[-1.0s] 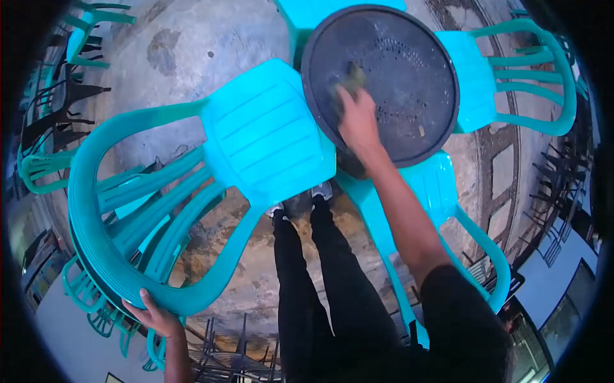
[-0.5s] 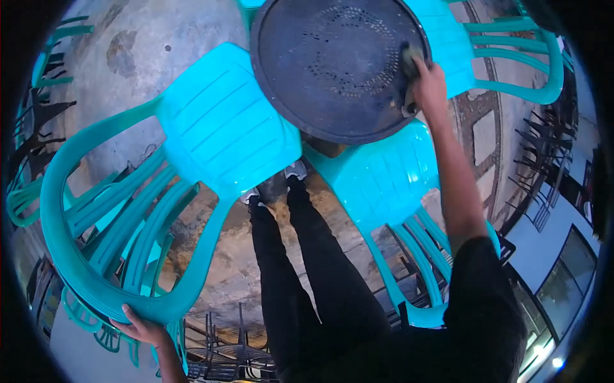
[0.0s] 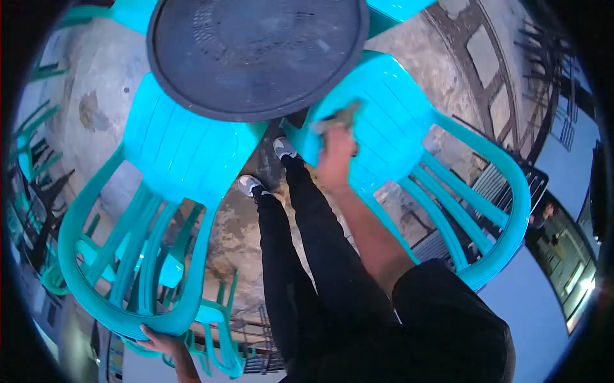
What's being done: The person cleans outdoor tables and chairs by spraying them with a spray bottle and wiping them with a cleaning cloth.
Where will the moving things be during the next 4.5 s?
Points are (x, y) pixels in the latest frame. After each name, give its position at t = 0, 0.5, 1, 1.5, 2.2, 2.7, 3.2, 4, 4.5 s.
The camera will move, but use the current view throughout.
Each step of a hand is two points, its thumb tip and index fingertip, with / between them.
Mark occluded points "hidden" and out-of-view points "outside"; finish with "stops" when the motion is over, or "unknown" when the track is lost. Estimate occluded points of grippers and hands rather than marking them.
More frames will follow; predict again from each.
dark cleaning cloth: (338, 123) (425, 123) (367, 140) (309, 266) (500, 292) (529, 207) (530, 194) (541, 90) hidden
left hand: (141, 325)/(137, 333) (138, 324)/(134, 328) (137, 323)/(130, 327) (129, 314)/(121, 313) (324, 287)/(316, 274) (418, 292)/(406, 282) (446, 288)/(437, 282) (427, 281)/(413, 282) (481, 255)/(466, 276)
right hand: (327, 149)/(334, 128) (411, 136)/(421, 122) (363, 151)/(368, 136) (326, 285)/(323, 277) (503, 294)/(504, 293) (544, 204)/(538, 198) (539, 194)/(534, 185) (551, 99)/(544, 85) (544, 43)/(530, 29)

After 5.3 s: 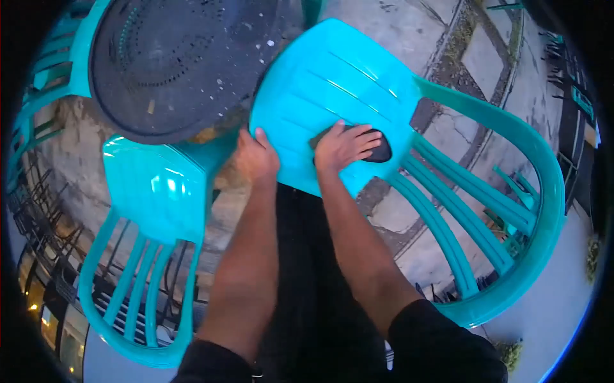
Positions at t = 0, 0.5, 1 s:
dark cleaning cloth: (365, 146) (302, 44) (284, 72)
right hand: (341, 120)/(372, 127) (286, 85)/(287, 47) (277, 117)/(269, 86)

